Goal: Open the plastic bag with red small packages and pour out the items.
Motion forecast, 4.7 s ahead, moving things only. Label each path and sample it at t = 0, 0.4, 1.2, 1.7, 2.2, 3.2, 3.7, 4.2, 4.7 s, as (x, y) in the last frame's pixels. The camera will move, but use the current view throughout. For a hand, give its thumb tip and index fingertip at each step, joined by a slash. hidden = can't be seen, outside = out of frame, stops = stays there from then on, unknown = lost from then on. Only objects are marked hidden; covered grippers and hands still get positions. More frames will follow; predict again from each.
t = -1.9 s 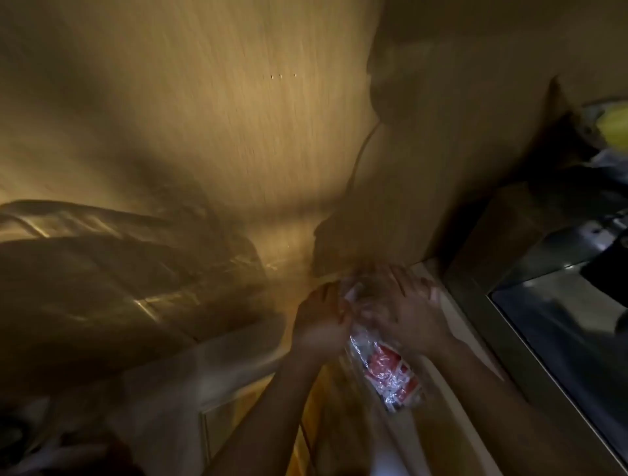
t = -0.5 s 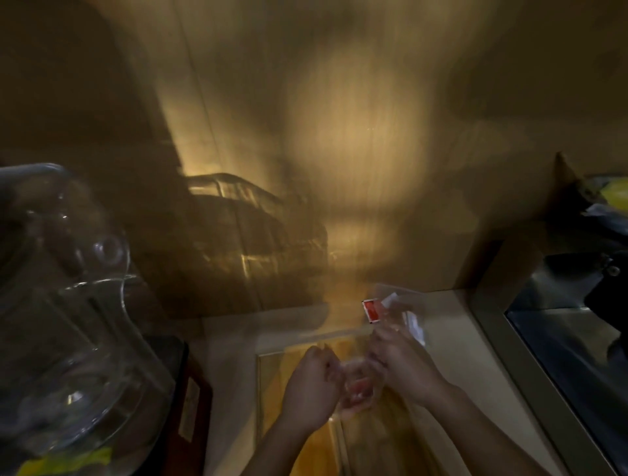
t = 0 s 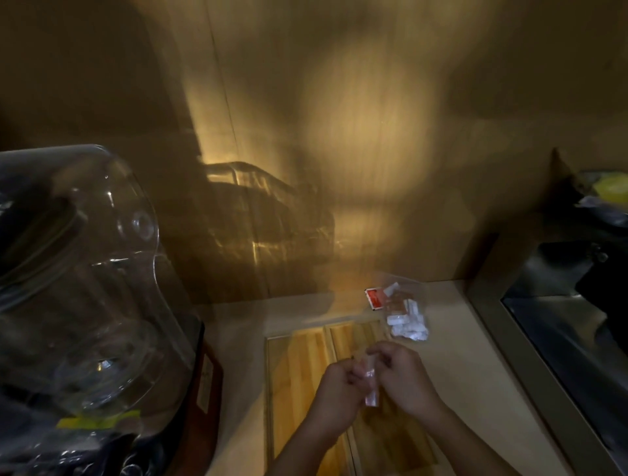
clear plastic zip bag: (369, 381) (377, 393) (366, 419) (368, 424) (353, 409) (354, 407) (351, 407) (344, 408) (343, 416)
bunch of red packets: hidden hidden hidden hidden hidden (360, 411) (360, 411) (353, 408) (345, 421)
left hand: (369, 384)/(372, 384) (382, 400)/(379, 383) (364, 384)/(357, 404) (366, 381)/(354, 409) (373, 394)/(369, 428) (370, 446)/(367, 457) (361, 435)/(360, 453) (346, 424)/(347, 442) (337, 434)/(341, 423)
right hand: (376, 360)/(361, 352) (365, 381)/(365, 372) (349, 414)/(360, 410) (362, 400)/(362, 418) (367, 416)/(360, 422) (368, 449)/(387, 460) (361, 439)/(367, 445) (350, 417)/(346, 408) (350, 418)/(346, 410)

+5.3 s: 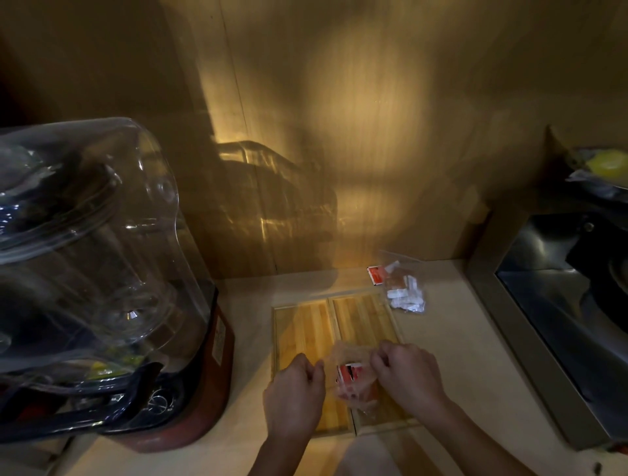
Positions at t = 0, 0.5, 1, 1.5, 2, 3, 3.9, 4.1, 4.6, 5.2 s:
clear plastic zip bag: (353, 376) (355, 365) (358, 363) (364, 372) (377, 375) (361, 358) (368, 350) (371, 381) (370, 361) (371, 355)
bunch of red packets: (354, 381) (356, 382) (360, 390) (355, 396) (380, 411) (370, 400) (365, 348) (366, 357) (363, 344) (362, 344)
left hand: (319, 355)/(311, 383) (360, 369)/(337, 353) (341, 379)/(350, 371) (344, 348)/(335, 355) (353, 332)/(353, 338) (339, 401)/(344, 398) (339, 368)/(344, 361) (361, 419)/(361, 411) (351, 379)/(354, 378) (351, 346)/(358, 347)
right hand: (372, 343)/(377, 353) (370, 340)/(387, 362) (375, 343)/(379, 330) (395, 332)/(409, 356) (406, 325)/(408, 339) (394, 374)/(404, 387) (399, 358)/(404, 369) (407, 399)/(411, 400) (391, 371)/(392, 372) (394, 341)/(391, 339)

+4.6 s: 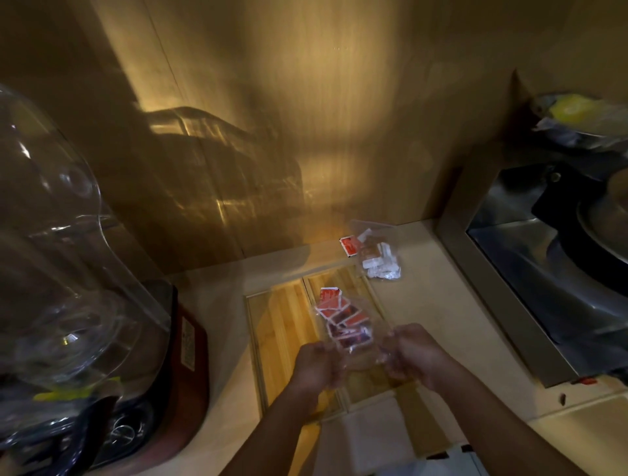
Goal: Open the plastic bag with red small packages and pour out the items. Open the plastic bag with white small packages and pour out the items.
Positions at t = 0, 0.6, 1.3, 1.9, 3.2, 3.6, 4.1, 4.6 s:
clear plastic zip bag: (353, 337) (354, 331) (392, 314) (438, 314) (425, 304) stops
clear plastic zip bag: (378, 253) (378, 253) (378, 253) (378, 253) (384, 254) (392, 246) (402, 233) (343, 294)
bunch of red packets: (343, 319) (343, 332) stops
bunch of white and brown packets: (382, 263) (382, 263) (382, 263) (382, 263) (380, 271) (390, 265) (398, 257) (345, 304)
left hand: (337, 361)/(341, 361) (333, 328)/(341, 329) (362, 318)/(361, 321) (416, 321)/(420, 329) (366, 242)/(361, 246) (375, 243)/(384, 239) (385, 224)/(386, 217) (317, 283)/(326, 292)
right hand: (377, 347)/(379, 349) (377, 317)/(375, 317) (413, 303)/(417, 315) (466, 318)/(473, 332) (385, 228)/(387, 237) (401, 233)/(395, 233) (392, 220)/(402, 222) (317, 280)/(332, 275)

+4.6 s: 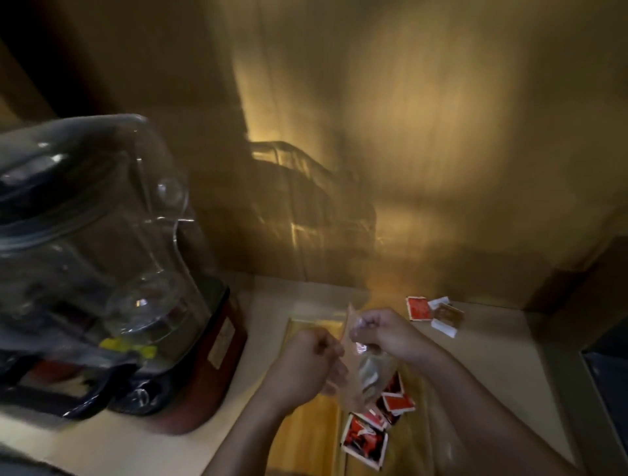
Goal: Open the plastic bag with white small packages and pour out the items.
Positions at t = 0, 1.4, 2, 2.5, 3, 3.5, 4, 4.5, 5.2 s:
clear plastic zip bag: (363, 363) (309, 383) (307, 383) (304, 381) (310, 379) (306, 384) (306, 396) (301, 389) (316, 380)
bunch of white and brown packets: (371, 373) (318, 407) (316, 404) (316, 406) (314, 402) (311, 399) (311, 408) (301, 392) (317, 390)
left hand: (339, 340)/(343, 354) (318, 368)/(313, 380) (309, 360)/(303, 379) (312, 377)/(312, 393) (307, 392)/(300, 391) (288, 375)/(287, 386) (296, 380)/(289, 370) (265, 373)/(260, 380) (294, 402)/(301, 396)
right hand: (347, 334)/(361, 337) (313, 385)/(303, 383) (316, 387)/(320, 390) (312, 385)/(316, 395) (312, 395)/(321, 390) (311, 372)/(322, 380) (302, 387)/(311, 385) (322, 351)/(337, 375) (330, 365)/(328, 318)

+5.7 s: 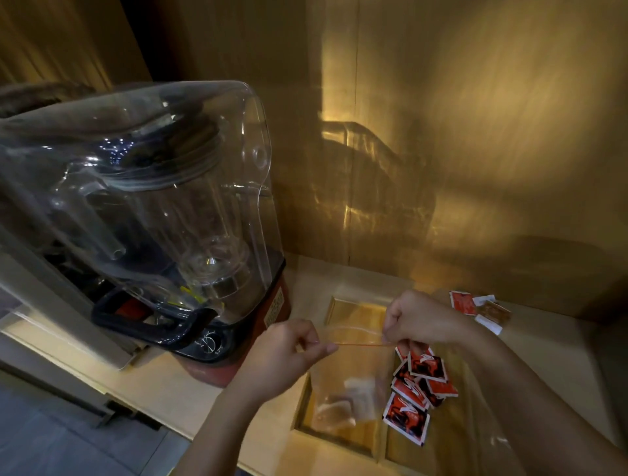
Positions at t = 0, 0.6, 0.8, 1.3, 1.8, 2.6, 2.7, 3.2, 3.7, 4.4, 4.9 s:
clear plastic zip bag: (351, 378) (343, 374) (343, 375) (352, 373) (349, 380) (346, 367) (348, 358) (355, 322) (433, 312) (530, 430) (526, 437)
bunch of white and brown packets: (348, 404) (348, 418) (350, 417) (355, 406) (351, 405) (357, 361) (356, 356) (347, 361) (342, 348) stops
left hand: (338, 343)/(320, 351) (319, 324)/(309, 311) (321, 363)/(306, 350) (305, 385)/(312, 371) (309, 395)/(315, 392) (325, 374)/(329, 382) (324, 364)/(328, 366) (326, 297)/(328, 306) (407, 304)/(411, 309) (494, 436)/(503, 441) (480, 449)/(490, 451)
right hand: (381, 340)/(389, 344) (368, 313)/(372, 317) (369, 367)/(363, 367) (371, 410)/(367, 405) (355, 427)/(358, 421) (357, 387)/(357, 390) (361, 366)/(360, 366) (382, 300)/(386, 309) (467, 312)/(469, 328) outside outside

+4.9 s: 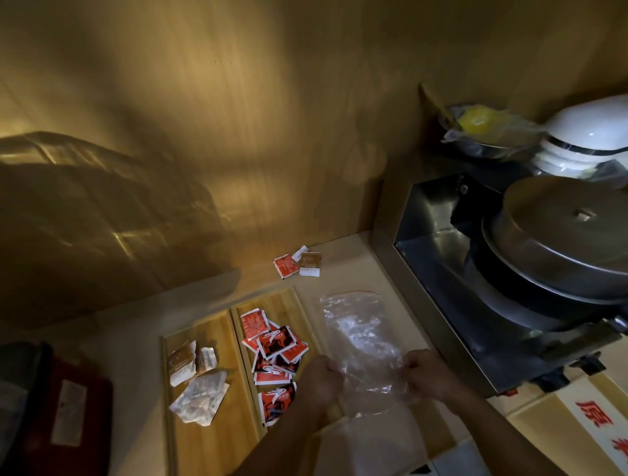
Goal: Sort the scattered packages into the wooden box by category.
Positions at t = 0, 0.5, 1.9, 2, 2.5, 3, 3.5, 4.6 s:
clear plastic zip bag: (361, 342) (353, 326) (353, 326) (353, 326) (353, 326) (353, 326) (353, 326) (384, 349)
single red packet: (286, 266) (286, 266) (289, 270) (284, 264) (229, 295) (240, 403) (234, 426) (283, 349)
single brown and white packet: (310, 264) (310, 264) (311, 261) (312, 256) (284, 274) (220, 352) (207, 390) (213, 380)
left hand: (337, 378)/(342, 376) (306, 315)/(307, 326) (289, 269)/(280, 270) (279, 265)/(274, 268) (228, 298)/(230, 302) (235, 403)/(235, 412) (231, 428)/(234, 433) (268, 336)/(259, 354)
right hand: (403, 374)/(405, 380) (380, 308)/(380, 314) (311, 257)/(310, 258) (313, 255)/(314, 253) (288, 272)/(296, 270) (222, 346)/(231, 343) (214, 373)/(217, 370) (331, 324)/(340, 317)

